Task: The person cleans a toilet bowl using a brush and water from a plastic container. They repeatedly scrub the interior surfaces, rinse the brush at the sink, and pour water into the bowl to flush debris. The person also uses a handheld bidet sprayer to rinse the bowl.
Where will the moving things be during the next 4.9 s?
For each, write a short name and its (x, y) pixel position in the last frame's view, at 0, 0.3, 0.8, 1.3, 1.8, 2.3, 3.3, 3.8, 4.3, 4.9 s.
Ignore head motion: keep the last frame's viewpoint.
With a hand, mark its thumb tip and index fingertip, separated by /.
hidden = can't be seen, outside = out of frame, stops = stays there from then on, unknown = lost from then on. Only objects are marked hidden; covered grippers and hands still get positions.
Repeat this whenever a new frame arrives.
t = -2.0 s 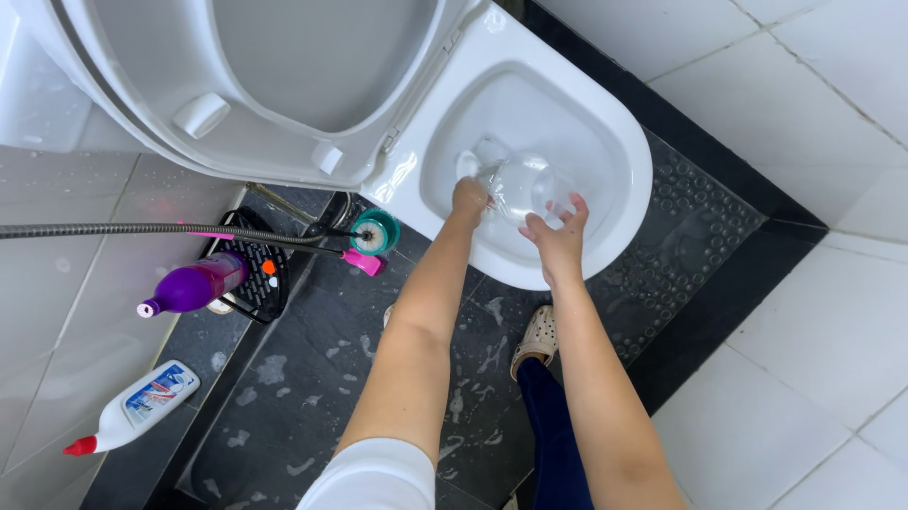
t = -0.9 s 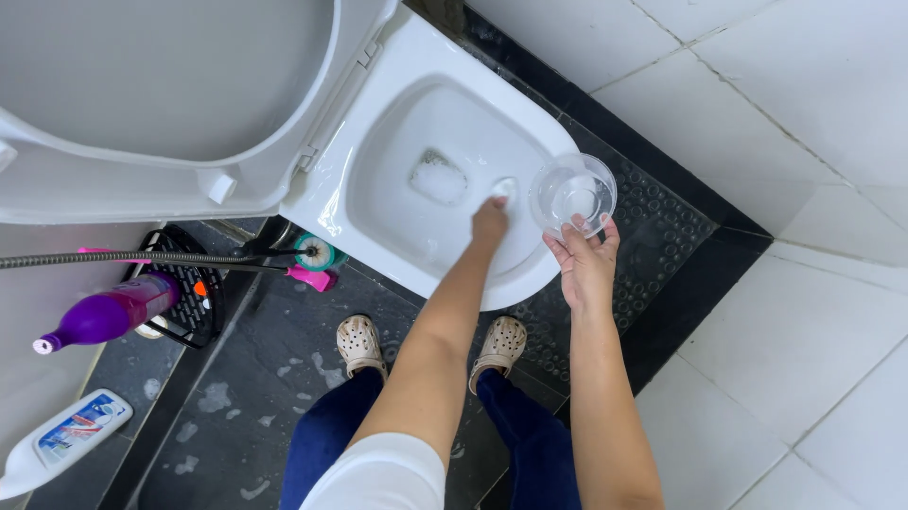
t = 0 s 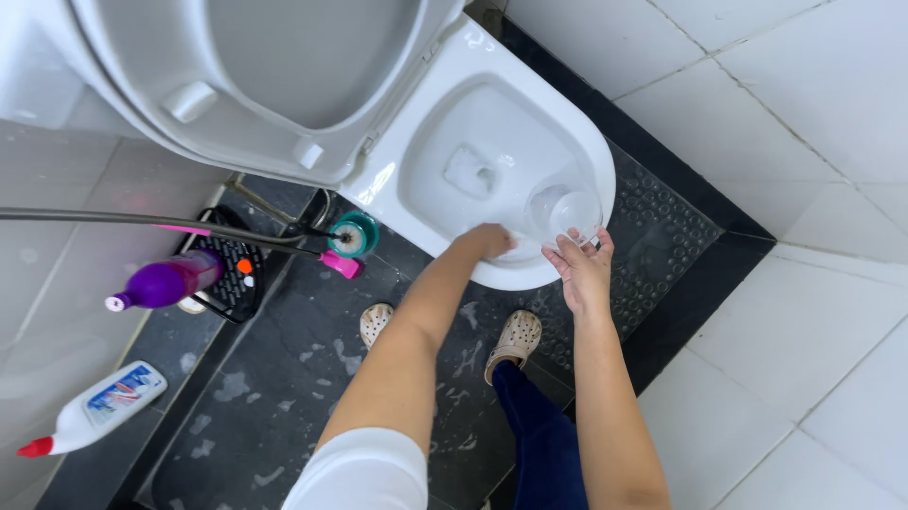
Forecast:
white scrub brush: (509, 244) (455, 163) (420, 136) (467, 85) (483, 63) (571, 148) (409, 212) (337, 218) (191, 228) (51, 317)
clear round plastic container: (565, 215) (521, 200) (473, 150) (522, 127) (576, 124) (613, 165) (485, 238) (345, 197) (279, 244) (217, 288)
left hand: (514, 244)/(506, 248) (454, 181)/(462, 183) (418, 162)/(418, 146) (466, 101)/(466, 83) (490, 81)/(491, 67) (561, 164)/(567, 149) (415, 224)/(419, 210) (337, 234)/(344, 202) (206, 261)/(201, 221) (100, 361)/(69, 318)
right hand: (563, 240)/(598, 227) (515, 232)/(559, 216) (463, 167)/(518, 162) (518, 144)/(562, 149) (566, 148)/(608, 146) (602, 186)/(645, 183) (469, 264)/(530, 242) (324, 223)/(415, 198) (313, 223)/(314, 242) (252, 284)/(256, 278)

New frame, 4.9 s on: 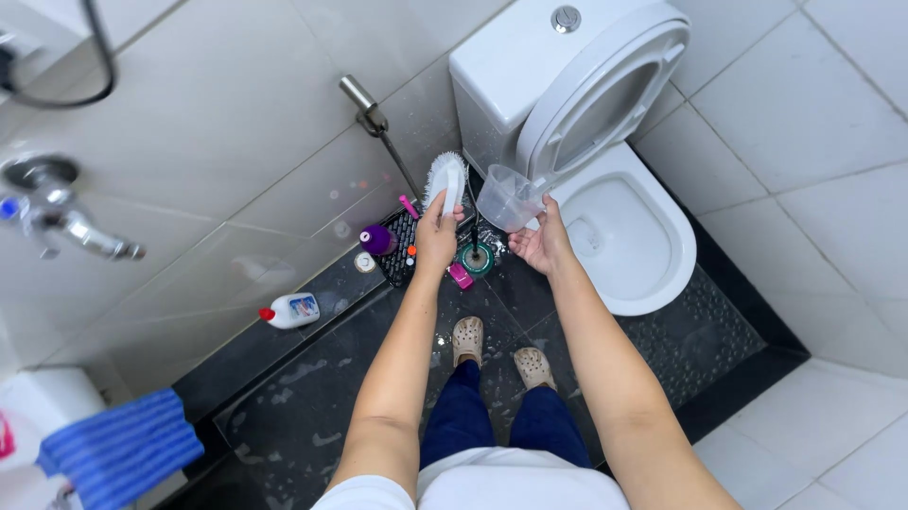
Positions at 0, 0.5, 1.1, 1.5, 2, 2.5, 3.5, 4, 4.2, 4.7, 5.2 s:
white scrub brush: (445, 184) (390, 266) (237, 481) outside outside outside outside hidden hidden hidden hidden
clear round plastic container: (511, 198) (489, 236) (314, 387) outside (122, 504) (111, 460) (122, 469) (62, 484) (45, 492) (43, 497) (60, 490)
left hand: (452, 212)/(449, 188) (405, 292)/(401, 270) (258, 501)/(245, 485) outside outside outside/(134, 508) outside outside/(45, 492) outside/(26, 499) outside/(22, 504) outside/(42, 492)
right hand: (546, 193)/(521, 204) (510, 246)/(521, 220) (331, 390)/(337, 355) outside/(234, 477) (141, 509)/(156, 463) (112, 468)/(129, 427) (133, 469)/(138, 444) (27, 482)/(31, 460) outside (5, 460)/outside (82, 472)/(102, 453)

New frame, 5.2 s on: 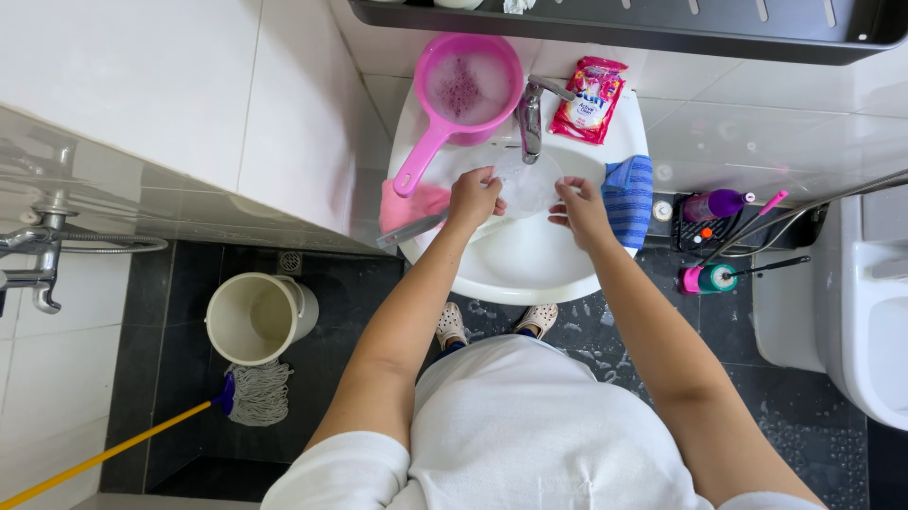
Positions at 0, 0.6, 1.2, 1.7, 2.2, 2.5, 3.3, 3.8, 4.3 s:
chrome faucet lever: (552, 88) (552, 88) (549, 91) (541, 83) (540, 78) (540, 78) (545, 79) (538, 81) (511, 72)
left hand: (499, 180)/(497, 169) (496, 182)/(494, 173) (493, 181)/(492, 172) (490, 183)/(491, 173) (486, 185)/(488, 174) (487, 186)/(488, 176) (482, 188)/(484, 177) (482, 191)/(486, 183) (494, 197)/(496, 186)
right hand: (557, 183)/(561, 182) (557, 186)/(559, 174) (563, 128)/(566, 106) (558, 127)/(567, 95) (563, 168)/(566, 149) (566, 160)/(563, 144) (572, 107)/(571, 74) (572, 121)/(560, 88) (548, 154)/(556, 129)

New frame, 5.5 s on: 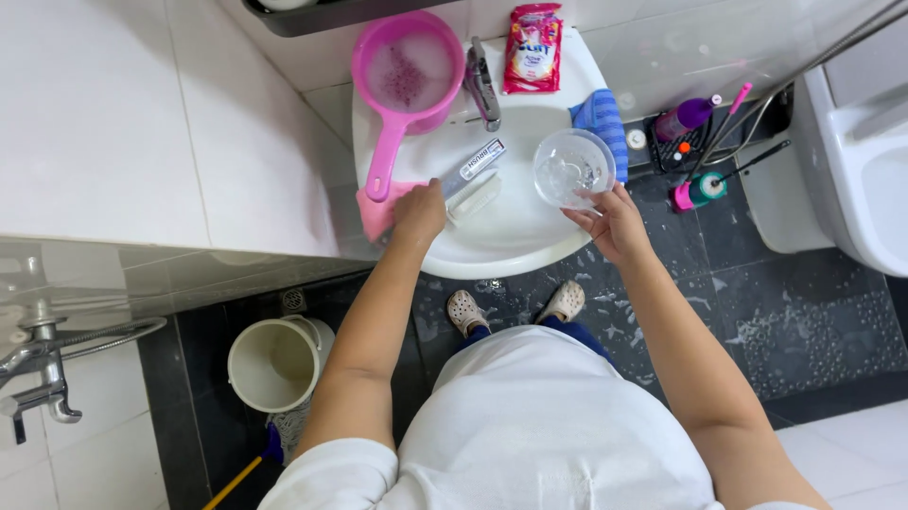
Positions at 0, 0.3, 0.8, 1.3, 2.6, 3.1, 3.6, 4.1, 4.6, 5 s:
clear round plastic container: (573, 169) (594, 168) (721, 209) outside outside outside outside outside outside outside
long-handled grey brush: (445, 184) (448, 182) (644, 150) outside outside outside outside outside outside outside
left hand: (432, 201)/(432, 193) (436, 203)/(432, 174) (585, 179)/(577, 153) (873, 234)/(886, 186) outside outside/(895, 240) outside/(900, 242) outside outside outside
right hand: (595, 195)/(591, 171) (613, 197)/(611, 176) (737, 246)/(737, 223) outside outside outside outside outside outside outside

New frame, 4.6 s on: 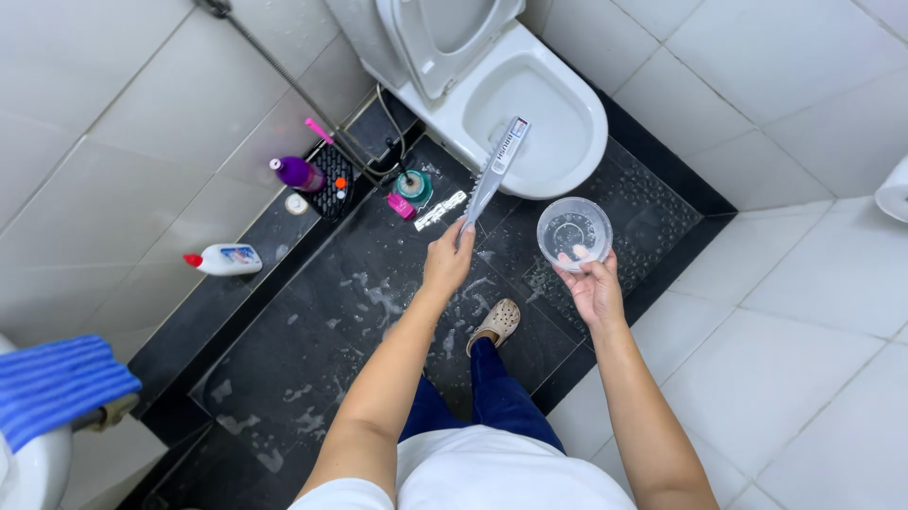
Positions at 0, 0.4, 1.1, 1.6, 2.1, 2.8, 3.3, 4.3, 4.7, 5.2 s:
clear round plastic container: (575, 234) (525, 239) (385, 294) (170, 409) (106, 455) (319, 329) (418, 220) (404, 38) (447, 115) (486, 202)
long-handled grey brush: (488, 181) (437, 212) (323, 292) (83, 437) (90, 465) outside stops
left hand: (471, 228)/(465, 217) (433, 268)/(419, 247) (320, 370)/(309, 338) outside outside (236, 359)/(237, 344) (353, 208)/(358, 194) outside outside outside
right hand: (582, 264)/(599, 236) (537, 270)/(547, 236) (412, 322)/(411, 275) (202, 426)/(188, 379) (127, 474)/(130, 420) (336, 361)/(353, 308) (430, 253)/(460, 214) (402, 70)/(439, 54) (442, 144)/(476, 125) (482, 229)/(511, 207)

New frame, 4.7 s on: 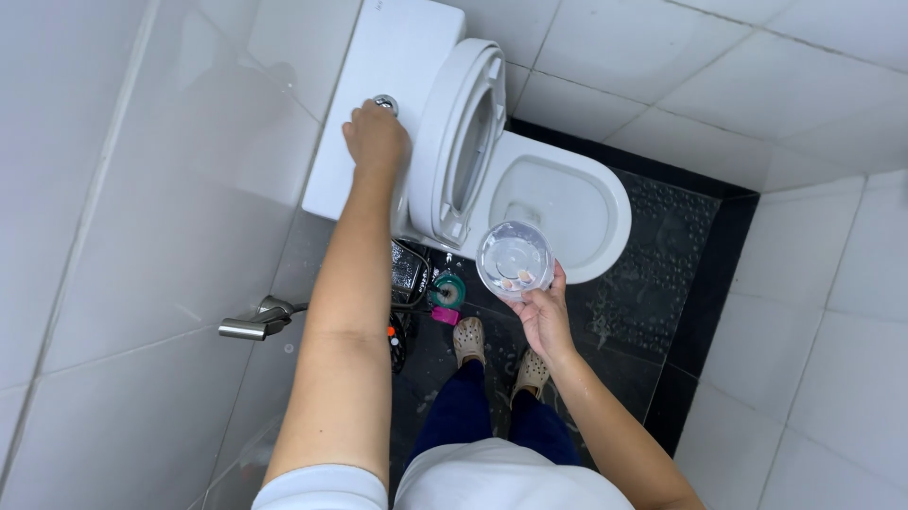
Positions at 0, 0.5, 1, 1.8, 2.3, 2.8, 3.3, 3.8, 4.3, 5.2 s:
clear round plastic container: (515, 259) (581, 322) (675, 325) (729, 321) (730, 320) (729, 316) (717, 320) (716, 357) (716, 377) (766, 312)
left hand: (388, 123)/(384, 117) (383, 108)/(385, 80) (566, 258)/(573, 245) (591, 290)/(601, 277) (594, 295)/(602, 281) (614, 309)/(606, 303) (595, 343)/(600, 333) (598, 382)/(593, 368) (582, 412)/(579, 392) (641, 353)/(642, 335)
right hand: (527, 296)/(546, 256) (595, 357)/(606, 315) (695, 363)/(702, 316) (746, 360)/(757, 317) (747, 358)/(754, 317) (747, 354)/(752, 312) (737, 360)/(740, 315) (731, 398)/(740, 352) (740, 422)/(738, 375) (795, 351)/(789, 295)

